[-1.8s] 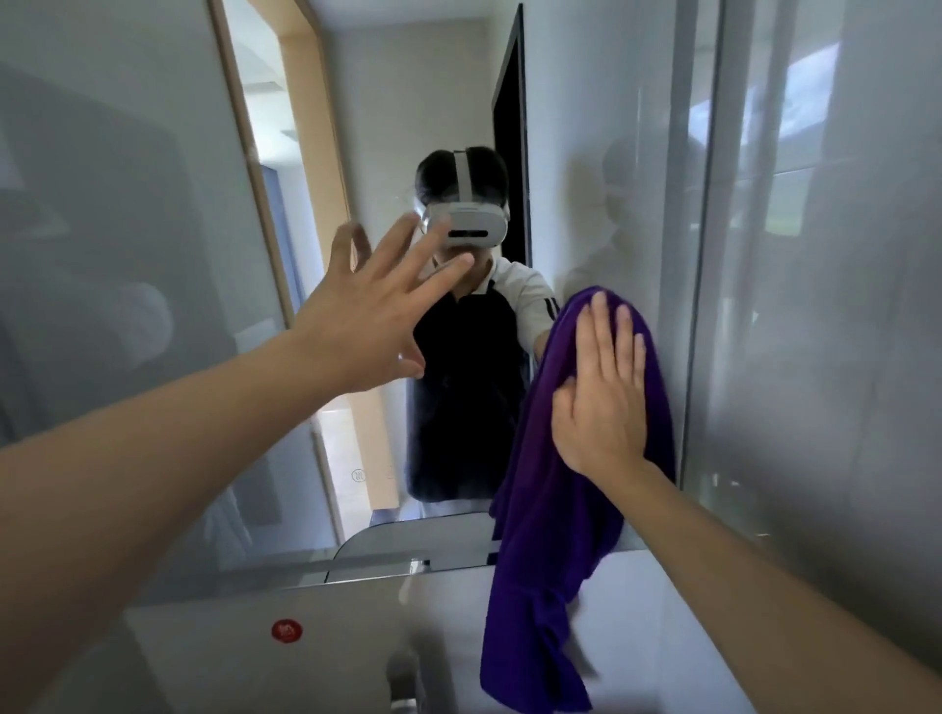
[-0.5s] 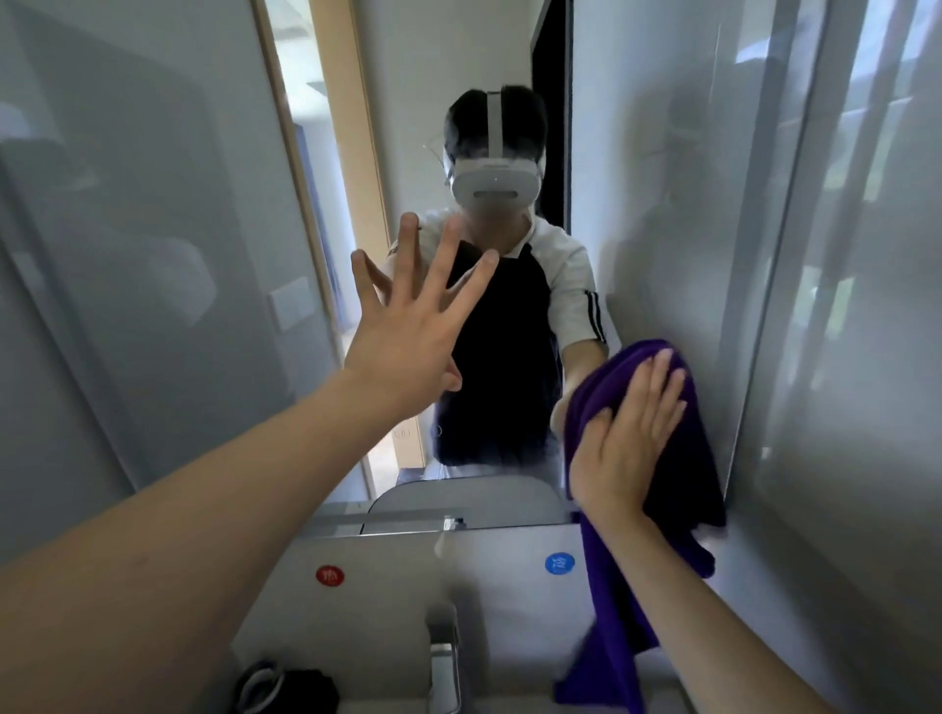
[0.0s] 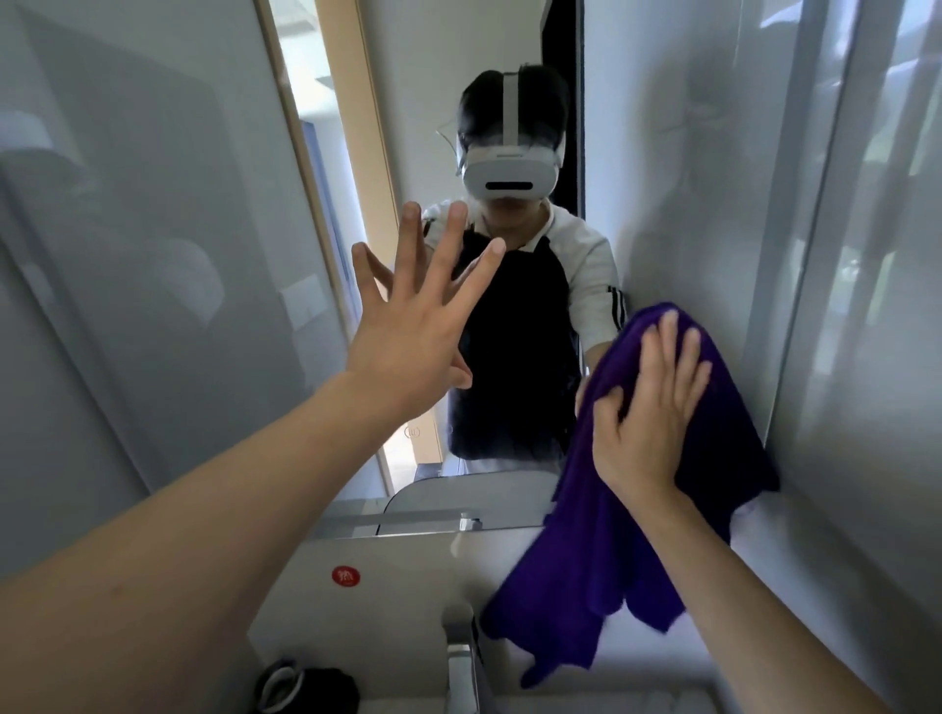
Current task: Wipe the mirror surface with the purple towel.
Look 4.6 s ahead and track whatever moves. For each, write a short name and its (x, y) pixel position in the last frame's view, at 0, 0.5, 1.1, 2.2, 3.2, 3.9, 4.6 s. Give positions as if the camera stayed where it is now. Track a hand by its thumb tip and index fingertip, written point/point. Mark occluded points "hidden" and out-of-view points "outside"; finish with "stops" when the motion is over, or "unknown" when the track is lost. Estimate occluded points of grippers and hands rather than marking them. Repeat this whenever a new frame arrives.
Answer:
purple towel: (626, 493) (572, 397) (449, 378) (330, 360) (231, 361) (203, 399) (243, 366)
left hand: (472, 377)/(489, 235) (521, 459)/(524, 369) (450, 346)/(428, 259) (325, 296)/(278, 220) (233, 292)/(137, 286) (265, 373)/(222, 315) (303, 323)/(263, 246)
right hand: (617, 394)/(647, 323) (545, 268)/(505, 219) (509, 352)/(507, 254) (384, 261)/(374, 190) (334, 292)/(307, 213) (335, 286)/(310, 212) (315, 278)/(309, 212)

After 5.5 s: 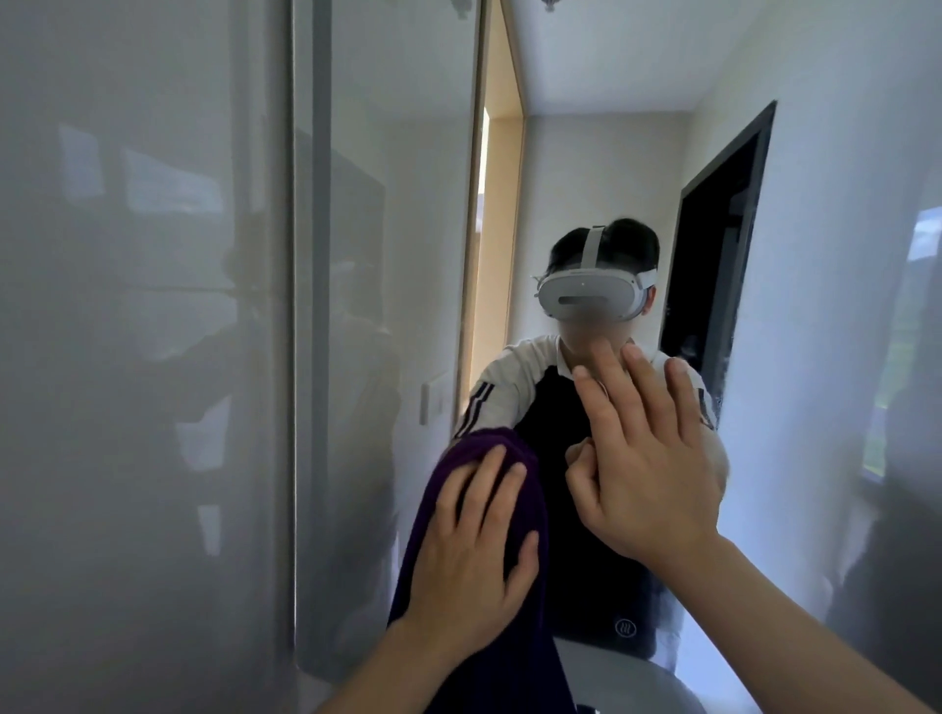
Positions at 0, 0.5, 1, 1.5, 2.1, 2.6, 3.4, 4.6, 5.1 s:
purple towel: (474, 581) (393, 598) (405, 545) (422, 623) (393, 635) (405, 572) (516, 651) outside outside
left hand: (529, 531)/(511, 460) (387, 470)/(344, 417) (505, 444)/(478, 380) (461, 516)/(423, 503) (417, 566)/(395, 491) (498, 508)/(475, 419) (593, 597)/(584, 499) (538, 593)/(624, 466) (588, 689)/(657, 554)
right hand: (590, 438)/(592, 359) (591, 438)/(593, 361) (592, 437)/(595, 357) (590, 437)/(593, 358) (593, 437)/(595, 362) (590, 436)/(593, 358) outside/(629, 675) outside/(676, 615) outside/(669, 617)

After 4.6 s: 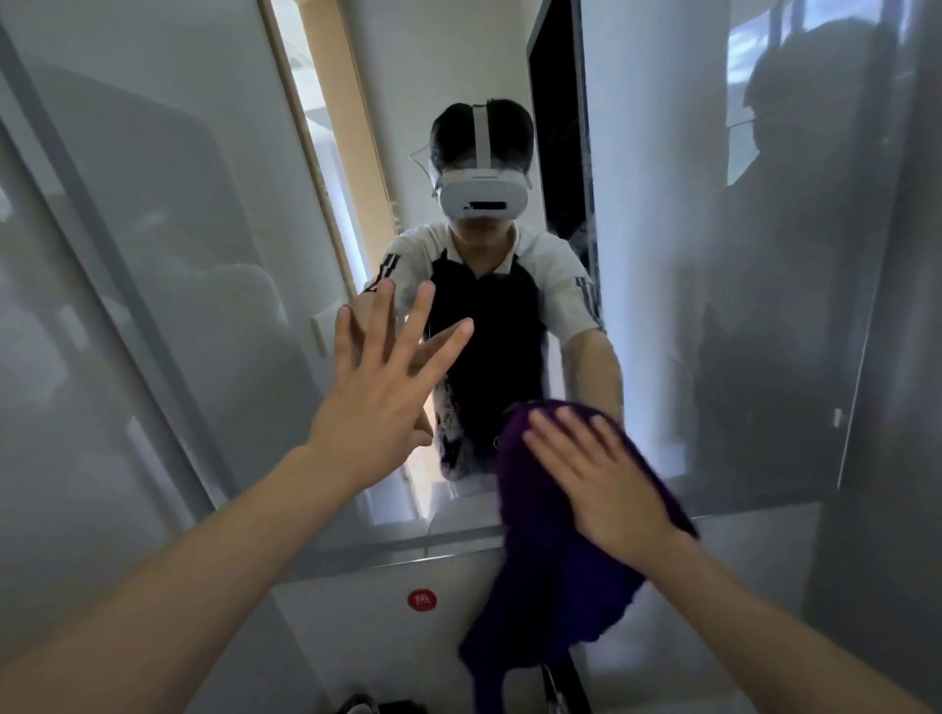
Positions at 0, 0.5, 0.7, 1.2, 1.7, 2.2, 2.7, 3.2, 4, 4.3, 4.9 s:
purple towel: (567, 537) (599, 535) (700, 494) (685, 537) (691, 556) (689, 542) (754, 509) (773, 529) (545, 562) (592, 514) (352, 533)
left hand: (428, 445)/(456, 316) (486, 498)/(501, 377) (470, 479)/(503, 379) (552, 507)/(603, 406) (548, 495)/(595, 410) (540, 495)/(591, 411) (545, 498)/(593, 410) (548, 502)/(594, 410) (419, 500)/(412, 399) (342, 513)/(328, 419) (232, 588)/(194, 500)
right hand: (576, 481)/(534, 420) (578, 495)/(534, 424) (680, 416)/(746, 365) (682, 501)/(674, 426) (671, 518)/(658, 442) (644, 522)/(632, 458) (702, 475)/(798, 430) (720, 481)/(826, 450) (497, 543)/(458, 489) (569, 507)/(562, 427) (343, 513)/(282, 442)

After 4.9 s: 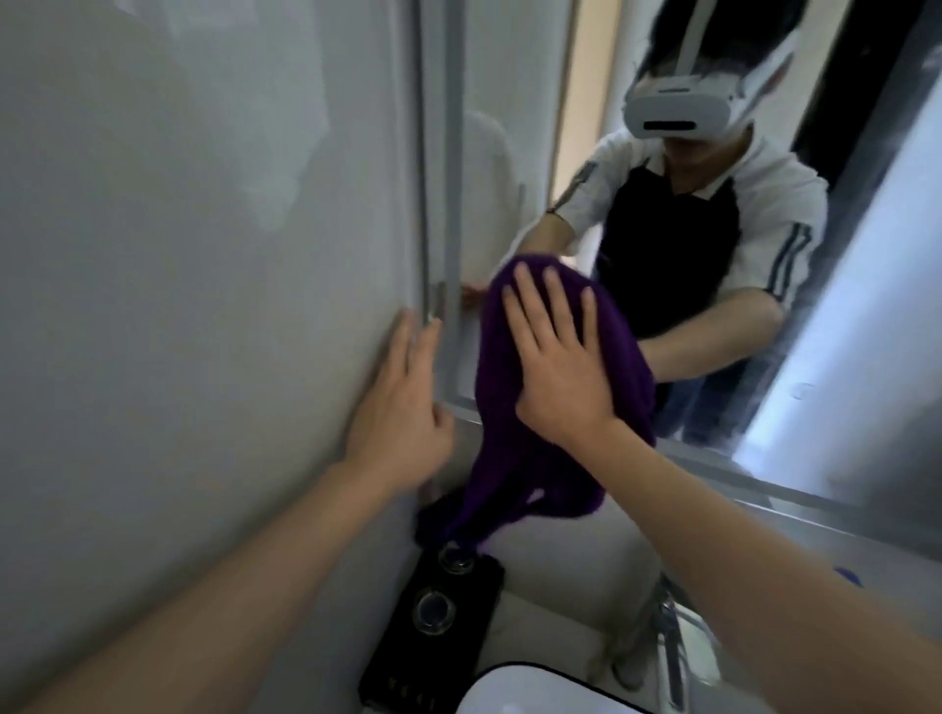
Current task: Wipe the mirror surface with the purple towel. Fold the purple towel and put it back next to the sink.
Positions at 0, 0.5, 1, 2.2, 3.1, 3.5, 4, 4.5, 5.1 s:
purple towel: (545, 405) (494, 433) (705, 461) (922, 477) (757, 591) outside outside outside outside
left hand: (437, 404)/(429, 314) (431, 450)/(416, 363) (572, 489)/(566, 422) (815, 548)/(797, 497) (670, 450)/(757, 421) (861, 571)/outside outside outside outside
right hand: (537, 383)/(513, 293) (483, 414)/(441, 348) (703, 435)/(660, 361) (825, 422)/outside (852, 588)/(889, 531) outside outside outside outside

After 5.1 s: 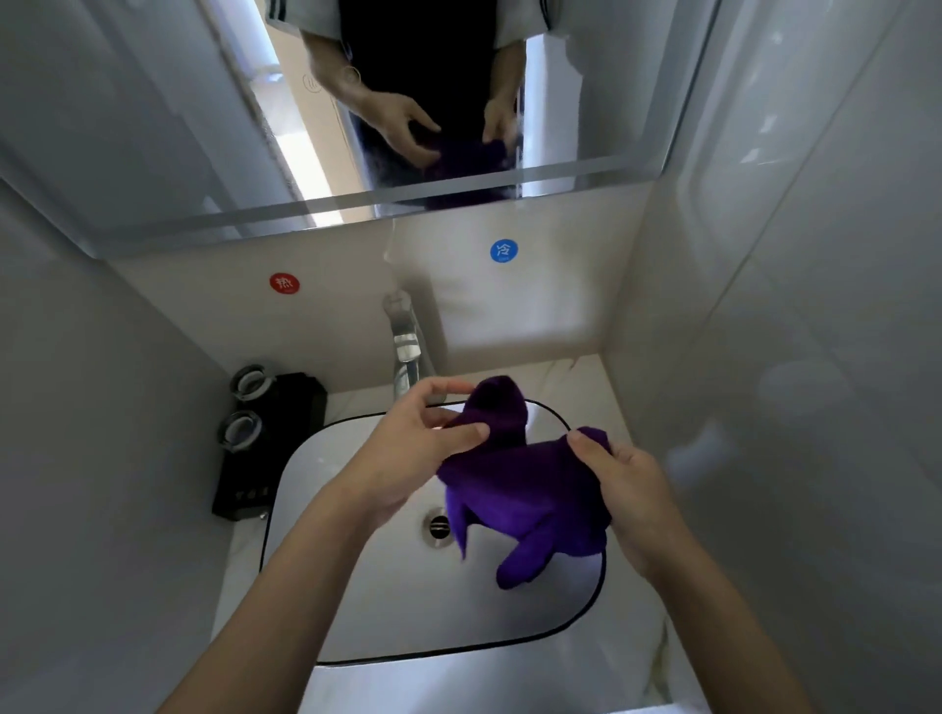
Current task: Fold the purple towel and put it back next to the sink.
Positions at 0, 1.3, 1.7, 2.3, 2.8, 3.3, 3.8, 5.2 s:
purple towel: (527, 486) (312, 507) (315, 505) (312, 496) (332, 545) (310, 565) (275, 574) (328, 549)
left hand: (485, 434)/(479, 394) (164, 431)/(163, 386) (162, 449)/(178, 406) (130, 443)/(102, 462) (252, 457)/(279, 467) (344, 537)/(344, 474) (239, 506)/(267, 501) (290, 422)/(310, 424)
right hand: (571, 437)/(556, 457) (484, 437)/(469, 446) (450, 488)/(447, 445) (529, 380)/(515, 377) (447, 445)/(428, 437) (330, 523)/(318, 418) (400, 510)/(385, 445) (349, 499)/(331, 484)

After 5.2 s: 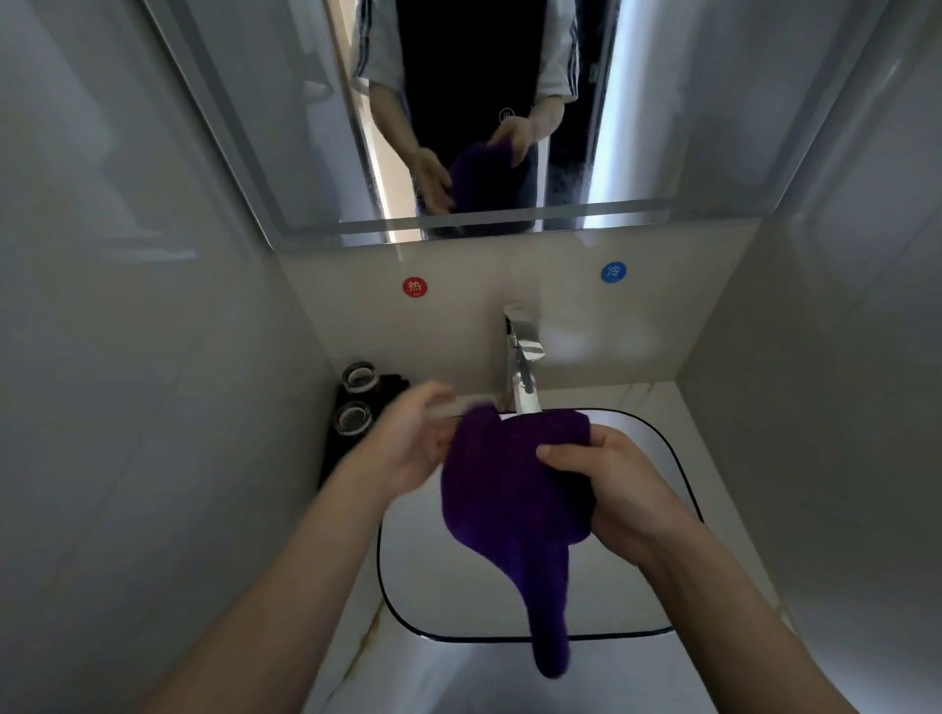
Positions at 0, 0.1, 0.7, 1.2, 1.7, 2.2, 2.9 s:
purple towel: (518, 501) (538, 499) (545, 488) (495, 479) (395, 520) (316, 468) (346, 627)
left hand: (459, 395)/(472, 401) (485, 430)/(500, 454) (506, 449)/(523, 450) (450, 463)/(455, 420) (354, 492)/(355, 480) (256, 433)/(255, 425) outside/(307, 702)
right hand: (537, 457)/(519, 444) (547, 452)/(529, 435) (575, 455)/(556, 440) (526, 492)/(533, 470) (459, 503)/(465, 462) (381, 443)/(387, 429) (395, 708)/(384, 681)

